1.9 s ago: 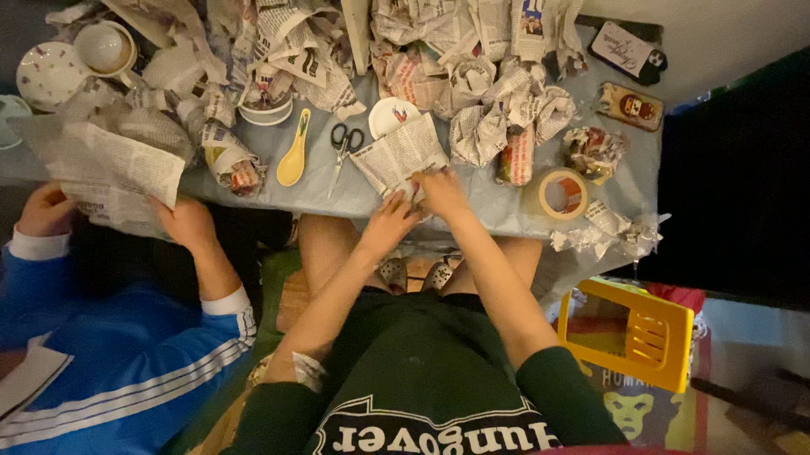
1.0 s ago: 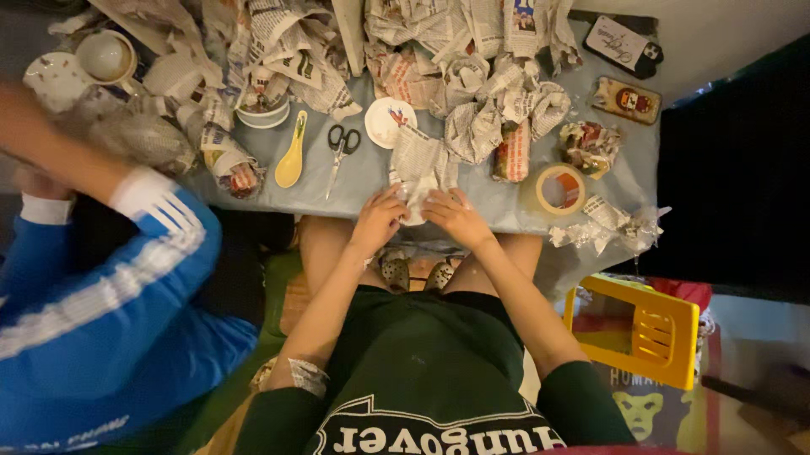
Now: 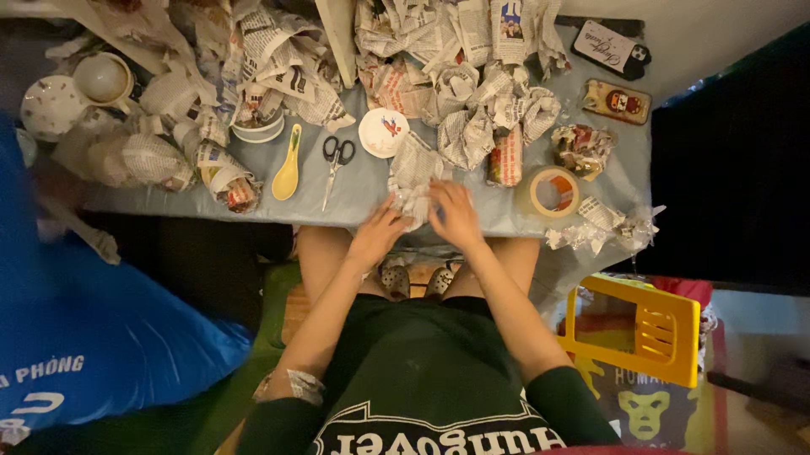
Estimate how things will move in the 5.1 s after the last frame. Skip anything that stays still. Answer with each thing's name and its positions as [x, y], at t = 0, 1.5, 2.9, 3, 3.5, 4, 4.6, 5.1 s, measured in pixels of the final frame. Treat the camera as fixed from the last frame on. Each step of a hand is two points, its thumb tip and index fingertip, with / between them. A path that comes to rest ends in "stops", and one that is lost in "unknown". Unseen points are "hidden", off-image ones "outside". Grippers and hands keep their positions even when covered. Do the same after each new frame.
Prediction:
small dish wrapped in newspaper: [415, 183] [409, 205] [406, 201] [406, 205] [401, 206] [394, 202] [404, 195] [404, 196]
left hand: [401, 230]/[411, 220] [385, 228]/[395, 215] [391, 221]/[393, 207] [387, 218]/[394, 206] [379, 216]/[394, 200] [393, 233]/[391, 205] [405, 219]/[404, 199] [410, 218]/[406, 198]
right hand: [432, 209]/[430, 192] [429, 230]/[429, 208] [401, 220]/[405, 196] [418, 230]/[422, 194] [426, 222]/[407, 214] [404, 202]/[405, 188] [413, 206]/[415, 178] [414, 205]/[415, 200]

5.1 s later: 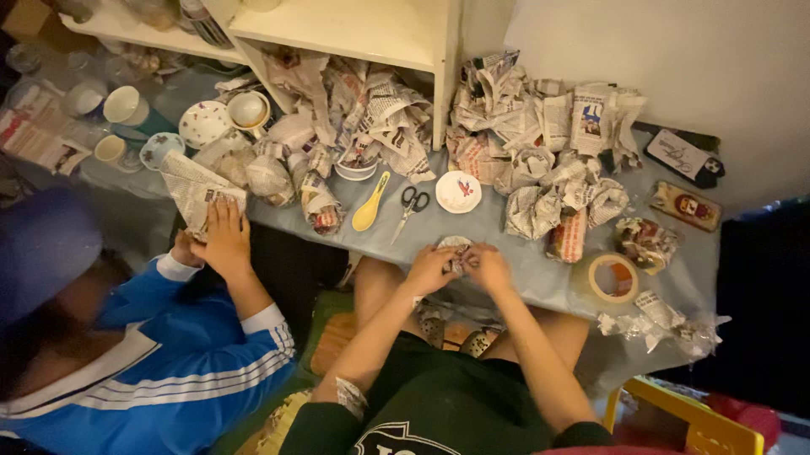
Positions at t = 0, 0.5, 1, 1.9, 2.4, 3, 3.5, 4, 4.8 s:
left hand: [457, 276]/[458, 256] [457, 269]/[451, 248] [453, 260]/[442, 252] [458, 252]/[446, 244] [452, 250]/[441, 245] [449, 262]/[443, 248] [449, 268]/[447, 255] [452, 268]/[446, 256] [446, 247]/[442, 248]
right hand: [463, 264]/[465, 259] [464, 260]/[470, 254] [455, 283]/[458, 255] [458, 146]/[456, 125] [432, 54]/[435, 50] [454, 248]/[462, 243] [457, 245]/[465, 243] [450, 247]/[461, 245] [449, 252]/[478, 228]

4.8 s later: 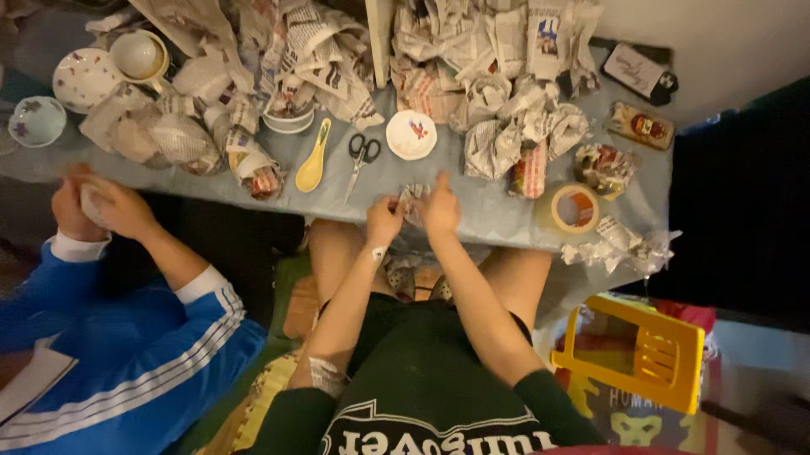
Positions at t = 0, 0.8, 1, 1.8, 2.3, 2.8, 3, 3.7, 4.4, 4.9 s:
small dish wrapped in newspaper: [415, 205] [432, 226] [438, 232] [518, 238] [561, 173] [559, 181] [559, 172] stops
small white dish with red motif: [411, 134] [411, 134] [411, 134] [411, 134] [411, 134] [411, 134] [411, 134] [422, 164] [438, 205] [438, 205]
left hand: [407, 194]/[404, 197] [424, 209]/[415, 215] [433, 224]/[421, 220] [425, 230]/[397, 181] [425, 234]/[399, 184] [430, 234]/[403, 185] [431, 227]/[406, 182] [410, 172]/[403, 153] [415, 156]/[411, 138] [417, 142]/[415, 129]
right hand: [411, 200]/[439, 171] [435, 202]/[436, 205] [453, 211]/[446, 211] [529, 239]/[522, 229] [559, 167]/[584, 167] [559, 167]/[578, 167] [572, 173]/[591, 178] [433, 242]/[478, 196] [442, 219]/[473, 194] [440, 227]/[472, 199]

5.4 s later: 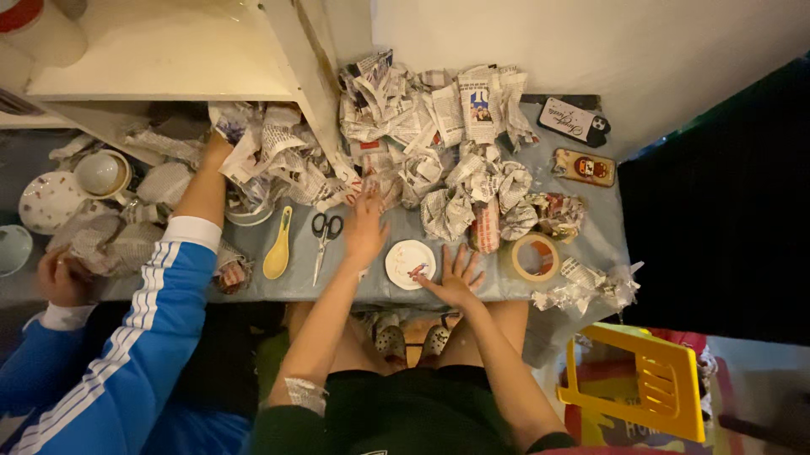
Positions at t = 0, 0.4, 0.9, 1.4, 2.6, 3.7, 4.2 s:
newspaper sheet with red headlines: [372, 179] [373, 182] [375, 183] [365, 197] [377, 218] [364, 213] [363, 214]
left hand: [388, 224]/[381, 190] [423, 190]/[420, 161] [413, 195]/[415, 156] [373, 204]/[365, 201] [388, 237]/[378, 235] [389, 249]/[385, 241] [386, 248]/[382, 240]
right hand: [414, 281]/[447, 244] [408, 293]/[444, 247] [411, 308]/[442, 250] [411, 304]/[443, 246] [414, 297]/[444, 239] stops

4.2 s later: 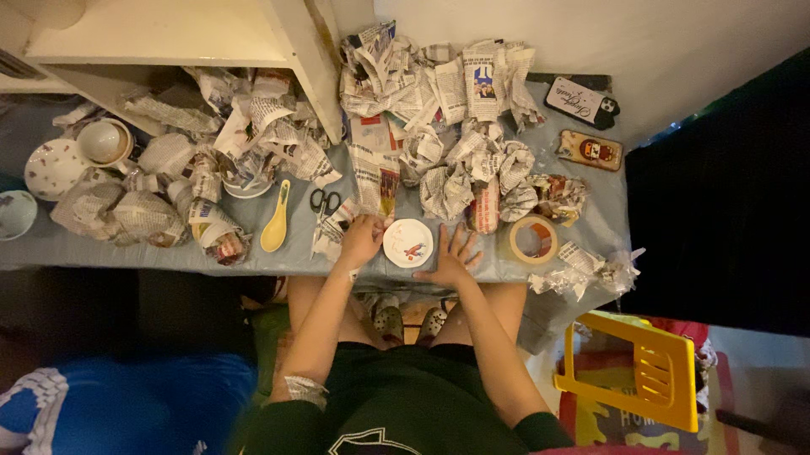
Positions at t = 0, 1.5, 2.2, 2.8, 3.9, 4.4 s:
small white dish with red motif: [408, 243] [408, 243] [409, 240] [446, 242] [435, 237] [434, 235]
newspaper sheet with red headlines: [362, 192] [359, 190] [358, 177] [362, 188] [378, 210] [381, 204]
left hand: [385, 229]/[381, 220] [369, 233]/[351, 208] [348, 224]/[343, 210] [354, 227]/[347, 219] [364, 241]/[342, 212] [370, 238]/[352, 215]
right hand: [410, 278]/[444, 221] [429, 252]/[444, 224] [429, 227]/[424, 220] [469, 234]/[467, 230] [444, 231]/[458, 224] [443, 227]/[453, 219]

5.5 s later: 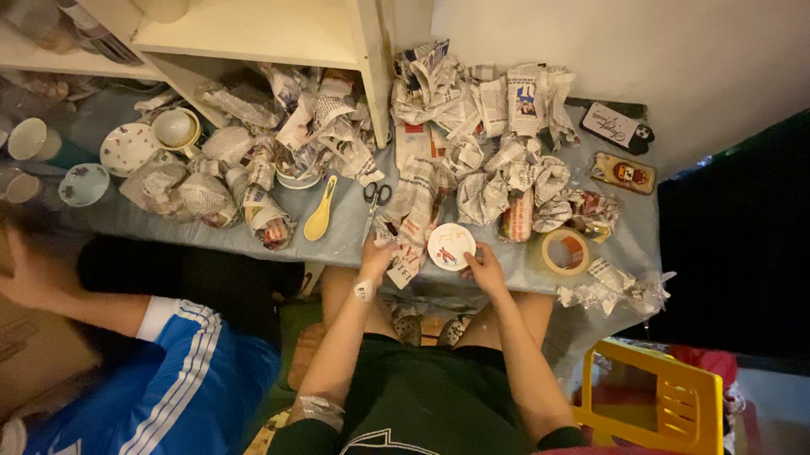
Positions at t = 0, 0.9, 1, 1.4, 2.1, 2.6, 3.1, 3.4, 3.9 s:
small white dish with red motif: [452, 246] [419, 229] [419, 230] [421, 220] [431, 218] [423, 224] [417, 228] [416, 232] [415, 234]
newspaper sheet with red headlines: [410, 217] [408, 216] [406, 219] [406, 239] [412, 226] [414, 222] [415, 224] [414, 226] [410, 234]
left hand: [399, 239]/[390, 226] [385, 243]/[377, 219] [384, 242]/[376, 221] [396, 255]/[385, 232] [404, 225]/[402, 230] [396, 223]/[391, 219] [394, 233]/[394, 226] [397, 231]/[395, 228] [384, 245]/[379, 248]
right hand: [459, 245]/[465, 236] [423, 224]/[432, 216] [424, 227]/[434, 219] [426, 223]/[438, 214] [433, 223]/[429, 221] [427, 228]/[425, 223] [424, 227]/[424, 223] [422, 233]/[423, 232] [426, 232]/[436, 229]

